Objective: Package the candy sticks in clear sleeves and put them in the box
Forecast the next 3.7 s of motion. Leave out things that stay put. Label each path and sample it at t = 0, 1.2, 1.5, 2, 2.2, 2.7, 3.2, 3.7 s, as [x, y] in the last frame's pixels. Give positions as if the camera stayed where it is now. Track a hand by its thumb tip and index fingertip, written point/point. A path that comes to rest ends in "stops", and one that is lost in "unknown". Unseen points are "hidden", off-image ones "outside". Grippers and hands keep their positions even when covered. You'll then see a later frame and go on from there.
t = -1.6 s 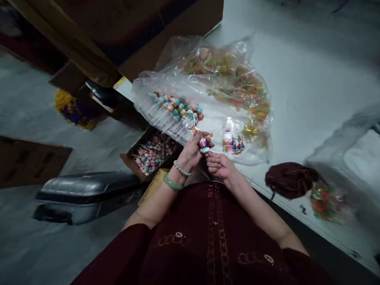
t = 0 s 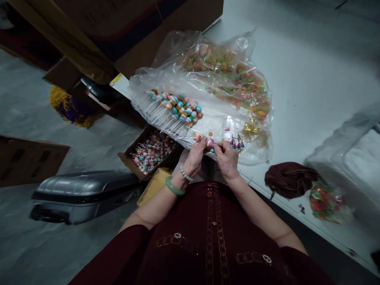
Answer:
candy stick in clear printed sleeve: [207, 143] [201, 139] [203, 139] [204, 141] [205, 141] [201, 139] [197, 139] [201, 137]
left hand: [208, 136]/[211, 142] [196, 126]/[200, 130] [199, 127]/[205, 133] [202, 130]/[209, 136] [209, 134]/[211, 139] [198, 127]/[201, 130] [190, 122]/[195, 127] [199, 130]/[205, 135]
right hand: [215, 145]/[214, 148] [210, 148]/[210, 152] [209, 145]/[211, 149] [210, 144]/[212, 152] [211, 144]/[214, 153] [209, 147]/[210, 150] [209, 152]/[208, 154] [207, 147]/[210, 150]

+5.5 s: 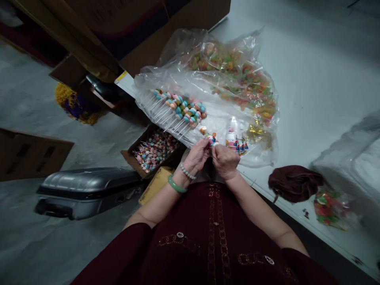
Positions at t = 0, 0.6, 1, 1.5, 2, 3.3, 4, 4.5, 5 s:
left hand: [211, 137]/[210, 142] [210, 136]/[215, 139] [214, 138]/[218, 141] [207, 131]/[218, 142] [213, 138]/[217, 141] [219, 147]/[225, 151] [209, 135]/[212, 137] [203, 131]/[206, 132] [201, 130]/[203, 132]
right hand: [213, 146]/[214, 153] [218, 148]/[215, 144] [219, 146]/[218, 145] [220, 148]/[217, 153] [218, 149]/[216, 149] [221, 149]/[220, 145] [216, 150]/[216, 145] [215, 151]/[209, 149] [215, 150]/[211, 149]

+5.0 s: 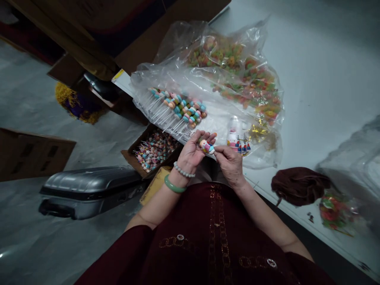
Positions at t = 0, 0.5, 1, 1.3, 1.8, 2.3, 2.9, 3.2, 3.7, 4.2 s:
candy stick in clear printed sleeve: [205, 145] [210, 145] [209, 143] [210, 146] [207, 163] [200, 176] [201, 176] [207, 164] [210, 161] [209, 165]
left hand: [201, 131]/[203, 134] [208, 130]/[212, 138] [210, 135]/[212, 137] [216, 142]/[216, 144] [211, 149]/[210, 151] [201, 166]/[201, 163] [208, 174]/[208, 171] [213, 163]/[212, 161] [219, 166]/[218, 164] [219, 175]/[218, 176]
right hand: [215, 152]/[211, 152] [216, 153]/[213, 152] [222, 153]/[220, 151] [218, 160]/[217, 164] [215, 175]/[216, 173] [213, 191]/[213, 188] [210, 186]/[214, 189] [215, 174]/[216, 177] [217, 168]/[217, 174] [217, 175]/[216, 179]

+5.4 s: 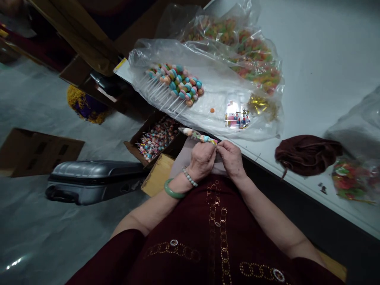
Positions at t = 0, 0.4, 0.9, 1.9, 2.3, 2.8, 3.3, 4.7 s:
candy stick in clear printed sleeve: [199, 137] [204, 130] [209, 127] [199, 133] [205, 131] [200, 132] [202, 132] [205, 132]
left hand: [214, 148]/[213, 155] [209, 144]/[209, 149] [213, 140]/[215, 144] [210, 142]/[208, 146] [213, 146]/[214, 144] [207, 136]/[206, 143] [213, 143]/[210, 145] [212, 141]/[212, 146]
right hand: [216, 147]/[216, 151] [214, 149]/[211, 150] [219, 145]/[213, 143] [210, 147]/[211, 146] [214, 146]/[212, 146] [207, 148]/[207, 150] [213, 144]/[210, 139] [212, 144]/[213, 149]

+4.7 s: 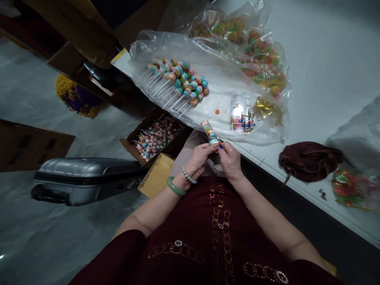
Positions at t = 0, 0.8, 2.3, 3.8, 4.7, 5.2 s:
left hand: [219, 145]/[217, 149] [223, 150]/[219, 149] [213, 147]/[211, 152] [215, 140]/[215, 139] [218, 140]/[222, 142] [214, 138]/[214, 142]
right hand: [217, 147]/[218, 153] [221, 145]/[223, 149] [218, 142]/[216, 146] [215, 145]/[218, 144] [217, 141]/[217, 147] [214, 146]/[217, 147]

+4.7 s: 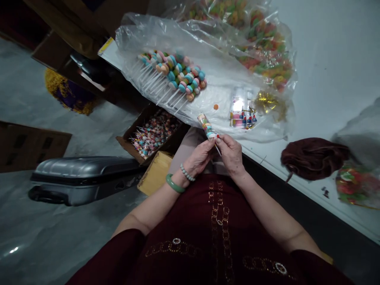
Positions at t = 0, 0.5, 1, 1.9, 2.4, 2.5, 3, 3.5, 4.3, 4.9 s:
candy stick in clear printed sleeve: [208, 130] [204, 129] [199, 130] [208, 127] [214, 119] [214, 119] [210, 100] [222, 96] [246, 105] [240, 110]
gold twist tie: hidden hidden hidden hidden hidden hidden [270, 99] [283, 99] [238, 122] [229, 125]
left hand: [217, 139]/[221, 141] [213, 137]/[214, 141] unknown
right hand: [216, 140]/[216, 146] [214, 145]/[216, 146] [213, 145]/[213, 149] [213, 146]/[210, 147] [278, 97]/[270, 89] [288, 95]/[279, 88] [268, 107]/[260, 108] [297, 95]/[298, 91] [240, 124]/[237, 127] [231, 126]/[225, 121]

